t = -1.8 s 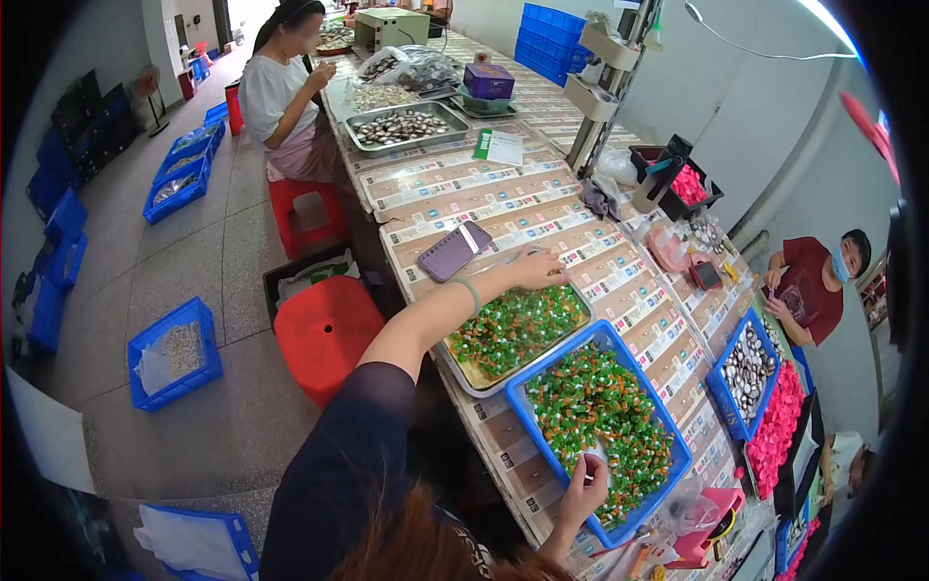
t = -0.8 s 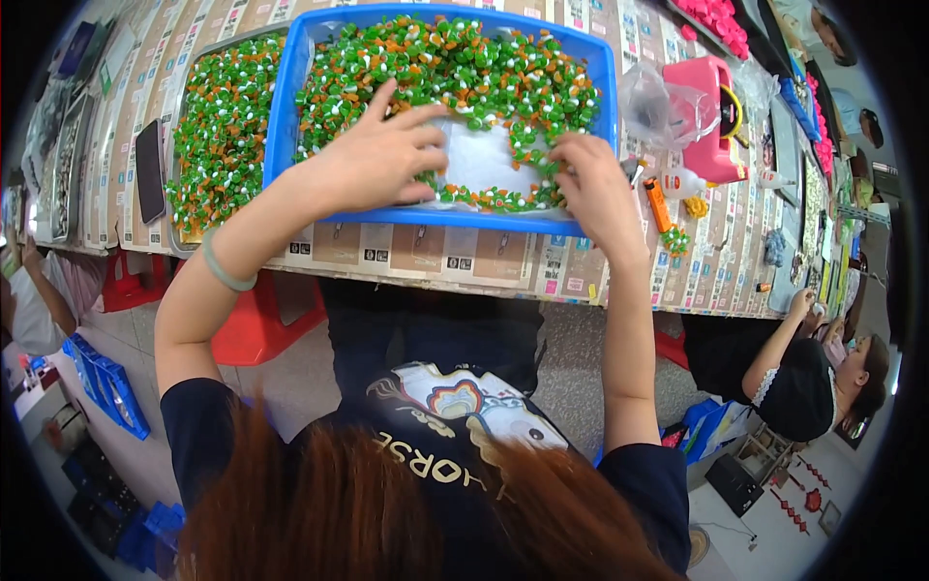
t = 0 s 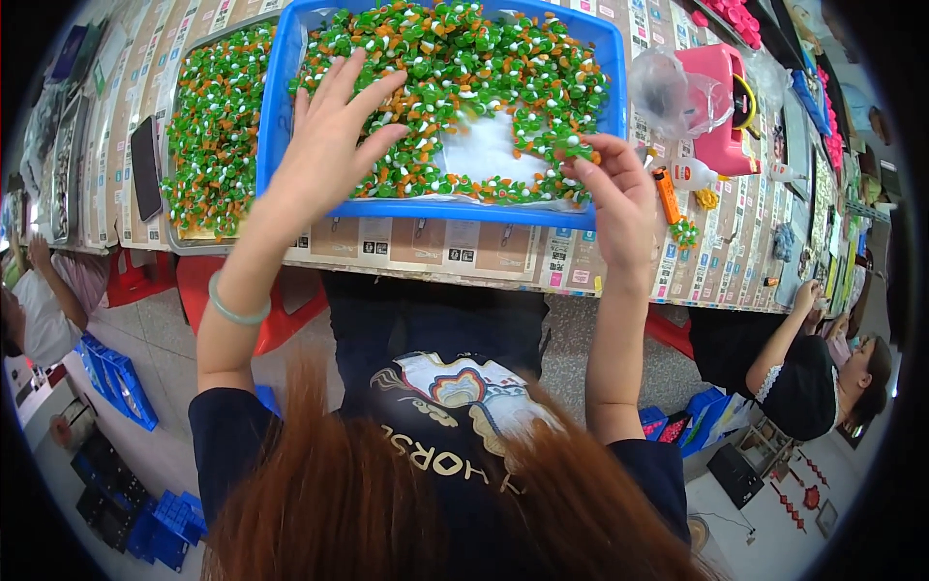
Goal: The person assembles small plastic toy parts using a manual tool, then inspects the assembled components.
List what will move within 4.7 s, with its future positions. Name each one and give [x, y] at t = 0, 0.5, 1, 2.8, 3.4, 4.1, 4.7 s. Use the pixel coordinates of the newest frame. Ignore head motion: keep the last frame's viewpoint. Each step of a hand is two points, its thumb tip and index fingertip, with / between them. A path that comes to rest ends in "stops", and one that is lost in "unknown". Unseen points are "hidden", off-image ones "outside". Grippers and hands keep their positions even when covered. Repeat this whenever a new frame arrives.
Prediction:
small green, white and orange plastic toy: [576, 151] [452, 195] [441, 184] [376, 282] [325, 266] [357, 208] [361, 225]
small green, white and orange plastic toy: hidden hidden hidden hidden [406, 106] [397, 198] [402, 212]
left hand: [395, 126]/[395, 77] [433, 210]/[434, 177] [416, 201]/[424, 170] [376, 269]/[388, 262] [327, 236]/[343, 238] [399, 215]/[392, 180] [392, 227]/[390, 193]
right hand: [585, 163]/[584, 139] [479, 200]/[463, 181] [462, 203]/[462, 187] unknown

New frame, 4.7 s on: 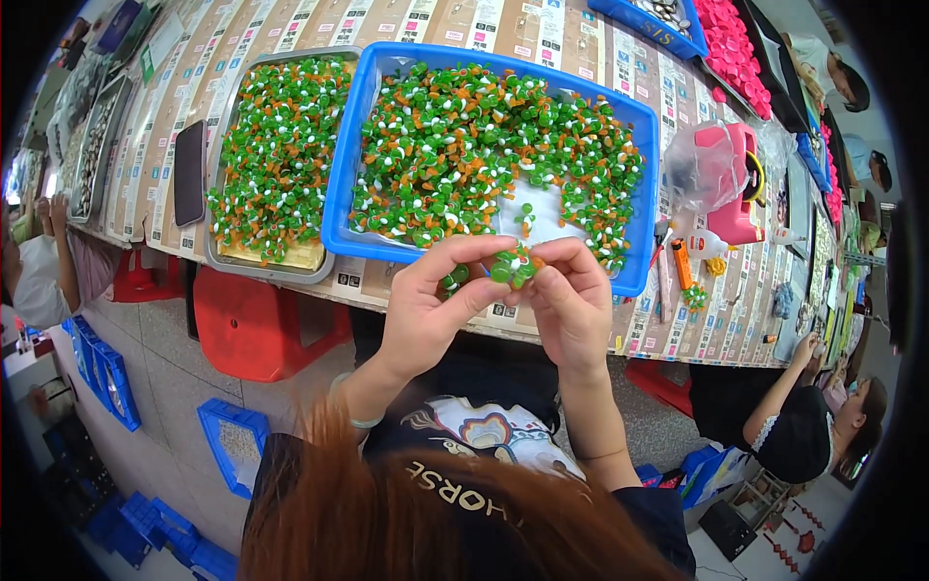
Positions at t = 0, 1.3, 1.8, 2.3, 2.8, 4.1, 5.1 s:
red-handled paintbrush: [655, 253] [681, 260] [686, 285] [693, 321] [665, 327] hidden hidden
craft knife with pale pink handle: [663, 282] hidden hidden hidden hidden [629, 302] [581, 319]
small green, white and orange plastic toy: [453, 277] [619, 319] [602, 303] [583, 308] [574, 314] [626, 338] [563, 316]
small green, white and orange plastic toy: [514, 267] [653, 306] [633, 291] [616, 293] [603, 298] [648, 328] [588, 307]
left hand: [499, 286]/[502, 240] [648, 330]/[648, 295] [630, 310]/[629, 275] [618, 315]/[614, 284] [606, 315]/[603, 287] [645, 343]/[642, 312] [595, 328]/[598, 286]
right hand: [543, 273]/[533, 254] [715, 268]/[722, 259] [696, 255]/[708, 246] [714, 314]/[707, 307] [652, 316]/[657, 308] [677, 309]/[666, 296] [617, 330]/[617, 319]

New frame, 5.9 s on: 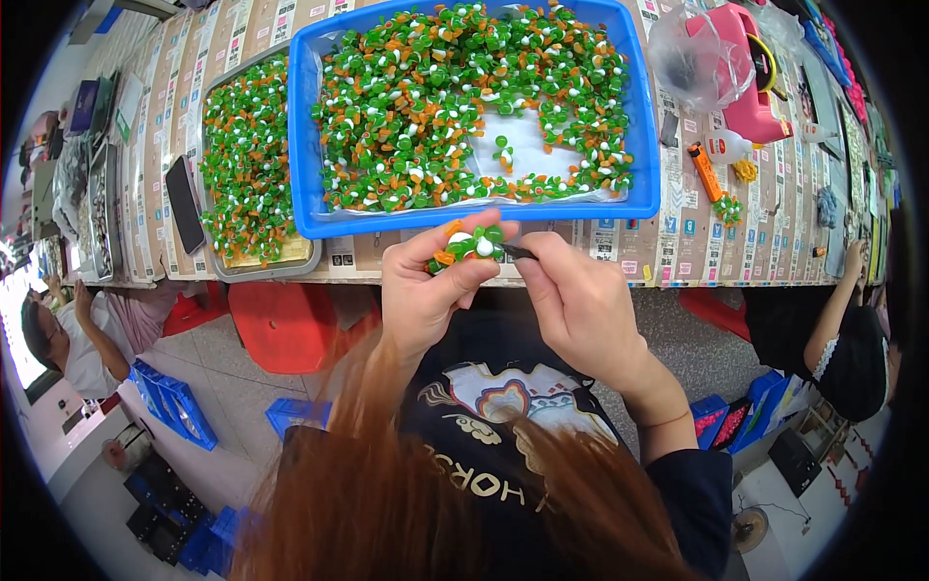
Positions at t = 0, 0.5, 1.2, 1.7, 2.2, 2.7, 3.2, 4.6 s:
craft knife with pale pink handle: [525, 256] [524, 262] [528, 264] [521, 263] [531, 262] [523, 260] [551, 259] [682, 193]
left hand: [489, 264]/[488, 207] [491, 270]/[488, 221] [484, 282]/[480, 220] [485, 274]/[480, 221] [484, 273]/[481, 215] [487, 270]/[481, 216] [494, 259]/[494, 204] [503, 261]/[485, 225]
right hand: [523, 268]/[533, 259] [524, 278]/[534, 273] [527, 280]/[539, 268] [523, 279]/[535, 274] [535, 275]/[538, 261] [528, 273]/[539, 266] [562, 264]/[560, 248] [616, 264]/[600, 240]

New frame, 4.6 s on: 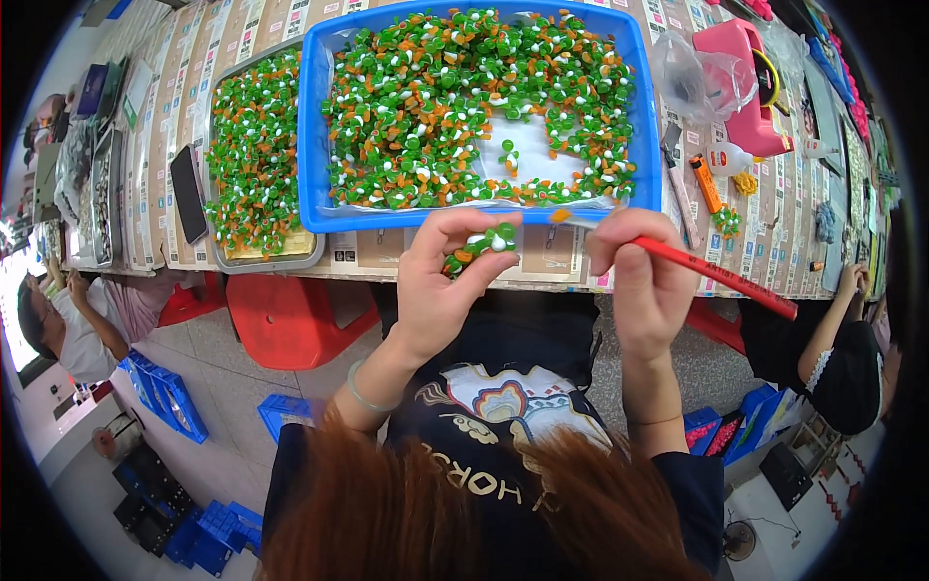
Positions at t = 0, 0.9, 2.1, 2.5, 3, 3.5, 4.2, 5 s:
red-handled paintbrush: [679, 257] [579, 258] [619, 264] [702, 234] hidden hidden [629, 157] [629, 157]
small green, white and orange plastic toy: [454, 263] [463, 273] [477, 273] [491, 263] [485, 258] [471, 260] [437, 252] [352, 283]
small green, white and orange plastic toy: [491, 240] [505, 251] [547, 245] [511, 237] hidden hidden hidden hidden
small green, white and orange plastic toy: hidden hidden hidden hidden hidden [627, 153] [492, 224] [409, 261]
left hand: [508, 258]/[492, 222] [516, 274]/[498, 214] [519, 271]/[525, 245] [490, 212]/[531, 219] [494, 216]/[507, 205] [491, 217]/[505, 214] [488, 248]/[481, 202] [397, 284]/[389, 239]
right hand: [616, 261]/[601, 239] [534, 254]/[551, 228] [566, 259]/[597, 230] [681, 194]/[686, 175] [650, 173]/[648, 151] [643, 162]/[643, 143] [529, 241]/[527, 206] [439, 263]/[423, 233]

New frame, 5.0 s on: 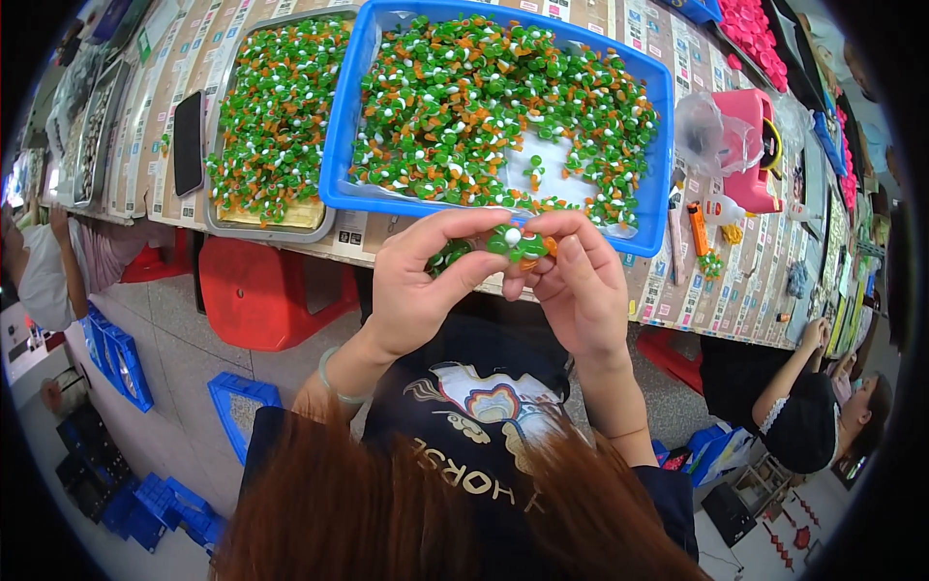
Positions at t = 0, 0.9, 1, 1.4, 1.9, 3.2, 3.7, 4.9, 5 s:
small green, white and orange plastic toy: [447, 257] [193, 108] hidden hidden hidden hidden hidden hidden hidden
small green, white and orange plastic toy: [164, 142] [164, 142] [164, 142] [156, 138] [246, 111] [529, 229] [441, 236] [463, 244] [463, 244]
small green, white and orange plastic toy: [534, 170] [534, 170] [534, 170] [534, 170] [534, 170] [534, 170] [534, 170] [531, 224] [525, 227]
left hand: [496, 264]/[499, 220] [205, 94]/[196, 88] [195, 98]/[185, 91] [117, 162]/[110, 154] [147, 165]/[141, 120] [520, 224]/[527, 199] [445, 184]/[467, 177] [513, 232]/[522, 191] [510, 225]/[524, 188]
right hand: [559, 250]/[536, 221] [490, 261]/[506, 207] [471, 269]/[486, 212] [449, 271]/[453, 230] [405, 262]/[399, 236] [547, 250]/[563, 246] [547, 174]/[562, 165] [560, 231]/[563, 215] [552, 235]/[562, 221]

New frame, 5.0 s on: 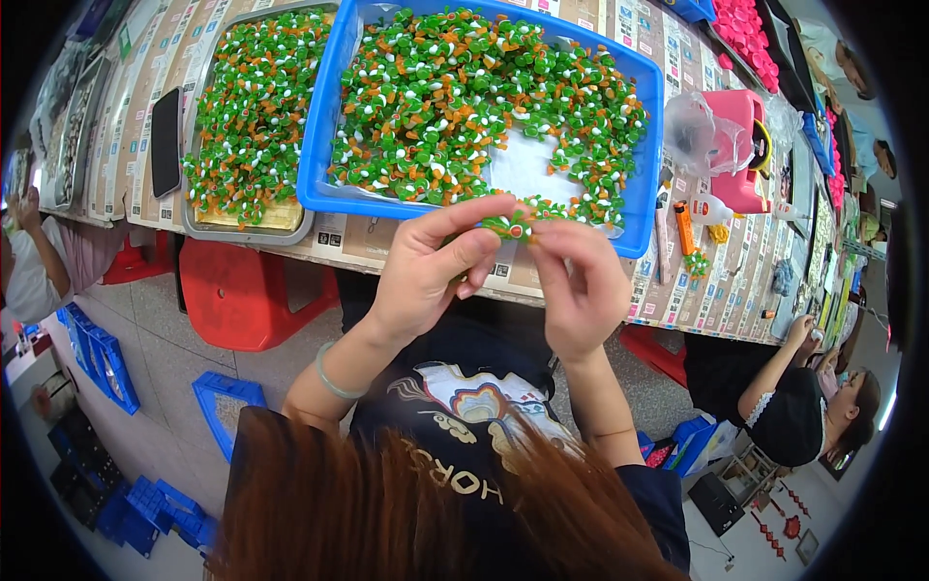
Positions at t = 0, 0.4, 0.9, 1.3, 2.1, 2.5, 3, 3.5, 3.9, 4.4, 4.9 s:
small green, white and orange plastic toy: [442, 246] [441, 241] [440, 238] [489, 225] [469, 215] [460, 211] [481, 205] [500, 200] [499, 220] [508, 246] [459, 229]
small green, white and orange plastic toy: [507, 227] [454, 208] hidden hidden hidden hidden hidden hidden hidden hidden hidden
small green, white and orange plastic toy: hidden hidden [570, 145] [549, 230] [526, 223] hidden hidden hidden hidden hidden hidden
small green, white and orange plastic toy: hidden hidden hidden [570, 149] [570, 149] [575, 159] [581, 171] [553, 198] [559, 212] [547, 201] [477, 190]
left hand: [487, 238]/[504, 196] [434, 186]/[474, 156] [439, 180]/[465, 173] [531, 242]/[539, 203] [500, 219]/[518, 184] [445, 163]/[474, 144] [523, 198]/[520, 158] [540, 218]/[540, 178] [545, 232]/[551, 198] [538, 208]/[547, 167] [461, 164]/[478, 151]
right hand: [534, 248]/[546, 234] [562, 208]/[577, 195] [569, 160]/[575, 143] [566, 210]/[560, 191] [559, 240]/[572, 230] [580, 158]/[578, 145] [610, 183]/[599, 163] [586, 212]/[584, 191] [600, 224]/[588, 204] [566, 235]/[582, 225] [559, 144]/[568, 131]

